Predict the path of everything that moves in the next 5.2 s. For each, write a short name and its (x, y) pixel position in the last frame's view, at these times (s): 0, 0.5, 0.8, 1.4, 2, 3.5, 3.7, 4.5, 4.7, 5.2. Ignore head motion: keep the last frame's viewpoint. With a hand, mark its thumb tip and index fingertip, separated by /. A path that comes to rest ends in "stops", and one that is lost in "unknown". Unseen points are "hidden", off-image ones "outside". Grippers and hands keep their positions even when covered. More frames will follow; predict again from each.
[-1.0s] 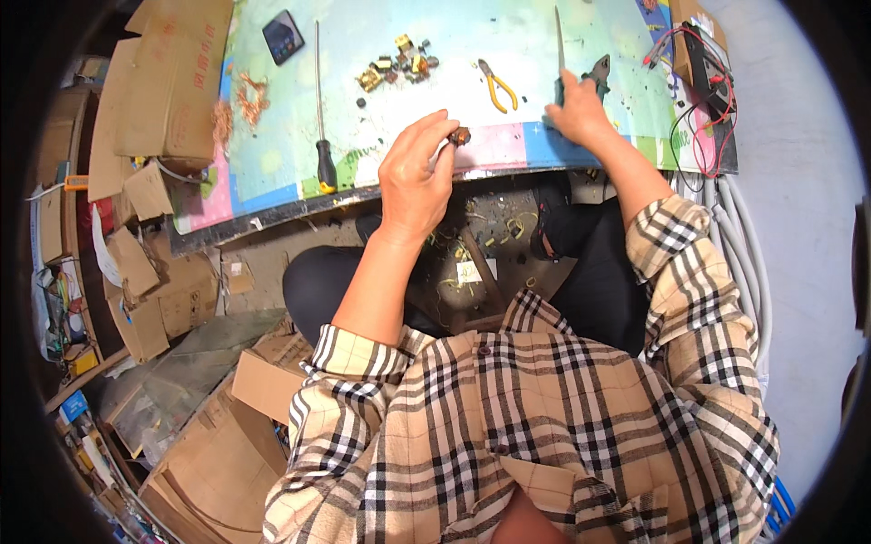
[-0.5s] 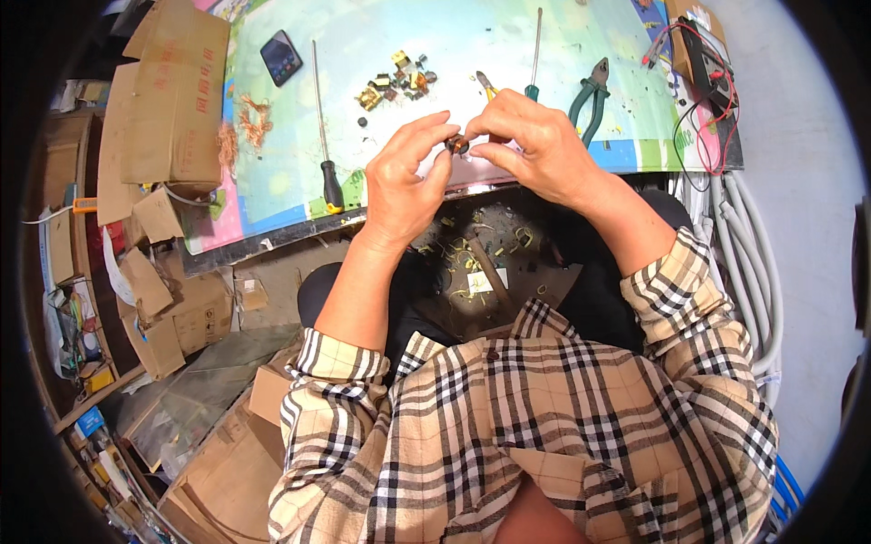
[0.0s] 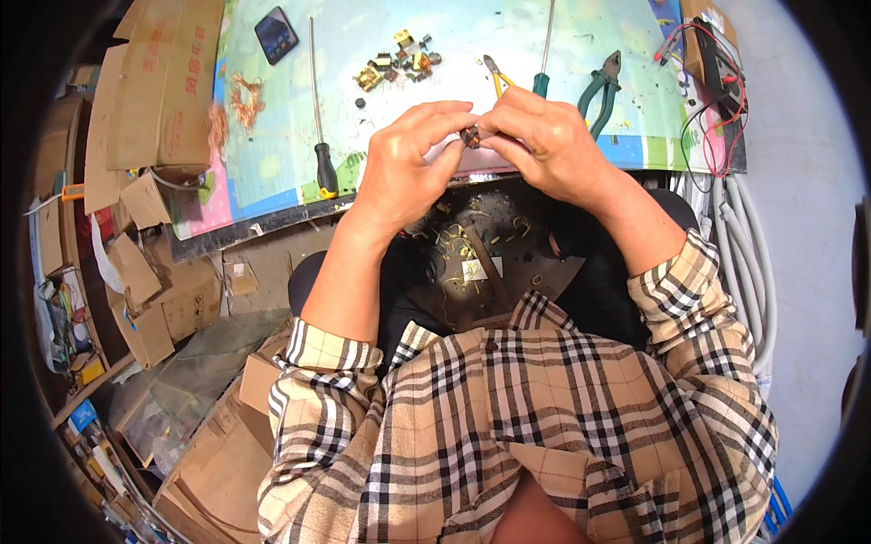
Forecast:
small copper-wound transformer bobbin: (471, 136) (478, 144) (485, 151) (485, 156) (485, 146) (486, 156) (483, 141) (483, 140) (486, 140) (492, 139)
thin copper wire strand: hidden hidden hidden hidden (499, 135) (522, 101) (511, 113) (496, 134) (496, 135) (503, 134)
left hand: (457, 140)/(472, 115) (466, 148)/(476, 125) (469, 156)/(476, 135) (475, 164)/(485, 141) (479, 162)/(485, 153) (484, 162)/(479, 177) (480, 147)/(480, 156) (475, 154)/(473, 140) (477, 157)/(476, 143) (487, 146)/(489, 147)
right hand: (492, 144)/(493, 131) (499, 148)/(499, 137) (505, 150)/(504, 137) (506, 159)/(506, 146) (507, 142)/(510, 135) (530, 99)/(533, 95) (521, 116)/(520, 109) (505, 136)/(505, 128) (507, 136)/(510, 128) (516, 135)/(522, 134)

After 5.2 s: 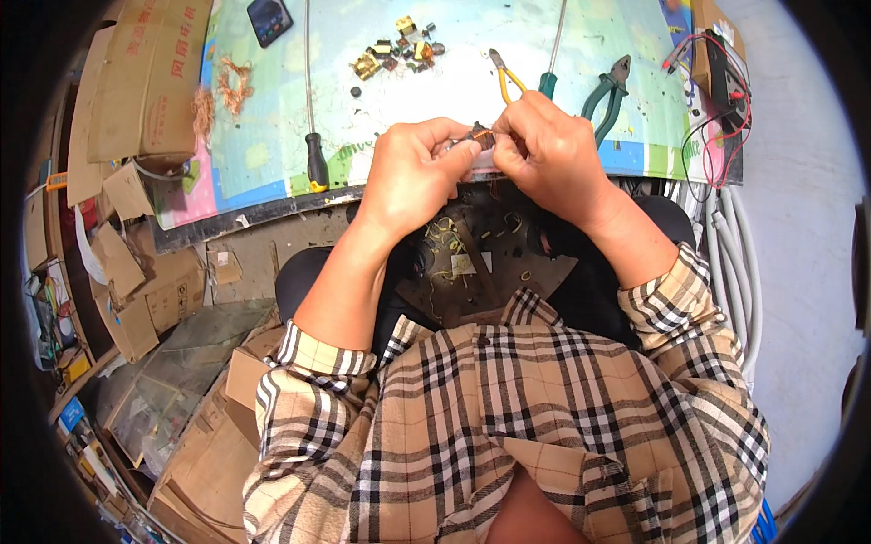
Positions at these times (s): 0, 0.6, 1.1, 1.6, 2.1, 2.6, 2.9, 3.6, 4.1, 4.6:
small copper-wound transformer bobbin: (482, 137) (463, 130) (473, 136) (475, 135) (464, 130) (459, 124) (460, 122) (465, 126) (473, 139) (448, 124)
thin copper wire strand: (494, 133) (499, 125) (492, 131) (489, 133) (489, 129) (502, 116) (501, 116) (488, 129) (497, 126) (504, 119)
left hand: (476, 145)/(478, 146) (446, 130)/(460, 146) (463, 140)/(470, 149) (470, 147)/(473, 147) (455, 133)/(465, 142) (443, 126)/(458, 135) (455, 127)/(464, 135) (462, 135)/(465, 132) (466, 151)/(469, 147) (433, 129)/(449, 132)
right hand: (506, 135)/(513, 133) (506, 118)/(504, 117) (495, 130)/(486, 118) (500, 133)/(506, 129) (502, 129)/(510, 129) (505, 121)/(500, 116) (494, 122)/(480, 118) (495, 130)/(500, 134) (501, 119)/(499, 123) (508, 115)/(503, 121)

